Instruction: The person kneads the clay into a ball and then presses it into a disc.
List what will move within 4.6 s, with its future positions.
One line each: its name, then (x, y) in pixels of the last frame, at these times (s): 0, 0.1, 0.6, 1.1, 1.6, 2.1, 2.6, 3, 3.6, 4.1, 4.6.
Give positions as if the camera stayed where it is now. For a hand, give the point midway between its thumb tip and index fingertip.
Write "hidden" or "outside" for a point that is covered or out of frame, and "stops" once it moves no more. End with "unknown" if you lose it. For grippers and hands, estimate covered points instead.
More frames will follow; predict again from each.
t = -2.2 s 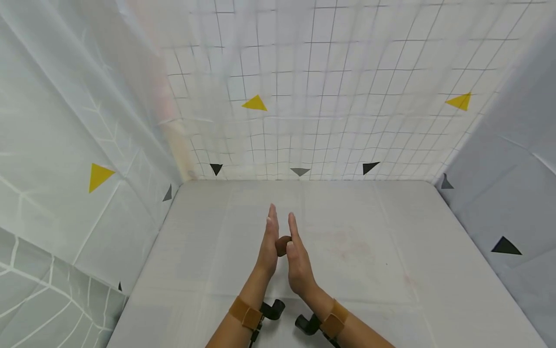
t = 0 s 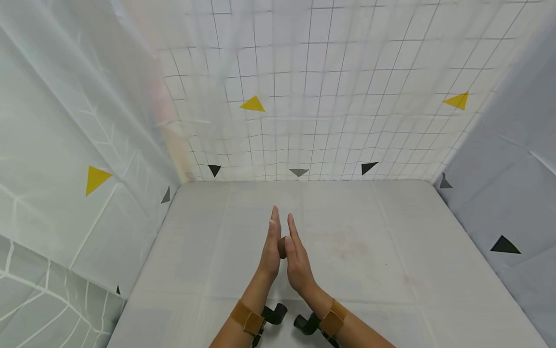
brown clay lump: (282, 247) (283, 248) (286, 248) (291, 247) (302, 243) (320, 236) hidden hidden hidden hidden hidden
right hand: (295, 227) (295, 227) (296, 228) (300, 226) (311, 223) (325, 221) (343, 224) (347, 226) (339, 229) (336, 229) (334, 227)

